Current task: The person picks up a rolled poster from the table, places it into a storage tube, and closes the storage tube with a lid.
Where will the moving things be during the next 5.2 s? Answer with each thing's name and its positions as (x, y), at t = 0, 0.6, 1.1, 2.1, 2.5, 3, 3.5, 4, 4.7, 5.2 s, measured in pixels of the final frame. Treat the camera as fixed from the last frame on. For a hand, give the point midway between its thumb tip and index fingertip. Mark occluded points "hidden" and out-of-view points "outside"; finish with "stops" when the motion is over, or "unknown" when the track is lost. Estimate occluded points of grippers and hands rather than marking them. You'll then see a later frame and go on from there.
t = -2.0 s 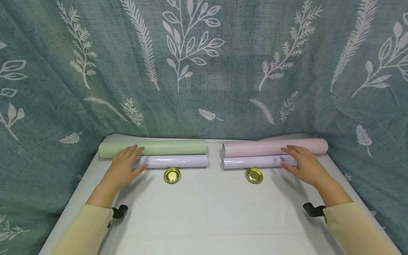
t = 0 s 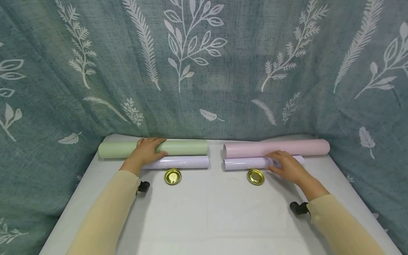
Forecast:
green storage tube: (154, 149) (154, 148) (153, 148) (141, 147) (140, 154) (141, 164) (143, 169) (147, 174) (152, 178) (153, 181)
rolled lavender poster: (264, 163) (264, 163) (265, 162) (266, 156) (265, 154) (257, 155) (254, 157) (247, 162) (238, 164) (234, 164)
left hand: (173, 144) (175, 145) (177, 144) (164, 143) (163, 150) (164, 160) (165, 165) (170, 169) (176, 171) (178, 173)
right hand: (269, 160) (268, 161) (269, 161) (270, 155) (271, 153) (264, 154) (261, 156) (254, 160) (245, 162) (242, 163)

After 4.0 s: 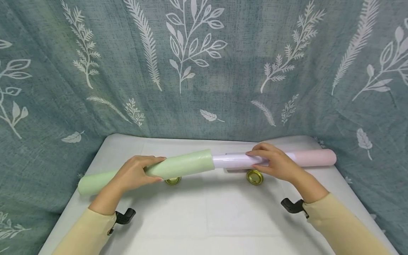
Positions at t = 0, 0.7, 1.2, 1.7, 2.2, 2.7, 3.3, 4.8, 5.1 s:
green storage tube: (148, 172) (153, 176) (154, 179) (156, 180) (156, 180) (154, 179) (155, 179) (160, 177) (162, 177)
rolled lavender poster: (246, 161) (237, 163) (233, 164) (227, 165) (225, 165) (222, 164) (222, 164) (204, 169) (199, 170)
left hand: (170, 168) (176, 170) (179, 172) (182, 173) (182, 173) (180, 173) (180, 172) (184, 172) (185, 173)
right hand: (253, 160) (245, 162) (241, 163) (235, 165) (235, 163) (257, 151) (269, 153) (252, 158) (247, 160)

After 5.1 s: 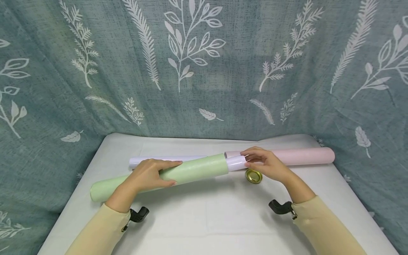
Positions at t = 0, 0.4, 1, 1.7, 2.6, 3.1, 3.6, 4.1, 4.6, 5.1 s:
rolled lavender poster: (198, 169) (193, 171) (187, 172) hidden hidden hidden hidden hidden hidden hidden
right hand: (246, 159) (241, 160) (236, 162) (232, 163) (255, 161) (261, 167) (259, 172) (257, 174) (254, 176) (253, 177)

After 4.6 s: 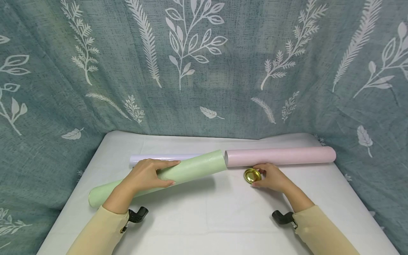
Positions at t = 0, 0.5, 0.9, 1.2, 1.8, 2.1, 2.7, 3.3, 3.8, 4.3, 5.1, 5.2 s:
gold metal lid: (252, 176) (252, 177) (254, 173) (255, 168) (247, 163) (243, 161) (235, 160) (230, 160) (229, 160) (228, 161) hidden hidden
right hand: (255, 175) (254, 176) (255, 173) (256, 169) (249, 164) (246, 161) (239, 159) (234, 161) stops

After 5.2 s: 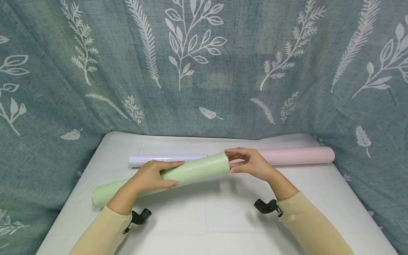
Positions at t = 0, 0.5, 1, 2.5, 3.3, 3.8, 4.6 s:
green storage tube: (163, 178) (162, 179) (163, 179) (162, 181) (160, 175) (156, 163) (154, 147)
gold metal lid: hidden hidden hidden (229, 166) (228, 168) (223, 160) (215, 141)
left hand: (187, 172) (186, 171) (187, 172) (188, 174) (187, 172) (184, 161) (183, 145)
right hand: (231, 160) (231, 160) (230, 160) (232, 165) (235, 165) (246, 153) (255, 145)

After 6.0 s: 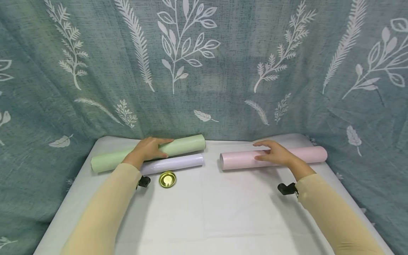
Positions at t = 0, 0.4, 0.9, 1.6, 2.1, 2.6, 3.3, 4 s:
pink storage tube: (274, 158) (274, 158) (274, 158) (274, 158) (275, 158) (278, 163) (277, 168) (277, 170)
left hand: (177, 147) (176, 147) (175, 146) (173, 146) (172, 151) (169, 158) (163, 163) (159, 167)
right hand: (257, 151) (257, 152) (256, 156) (256, 157) (256, 157) (256, 160) (254, 162) (254, 164)

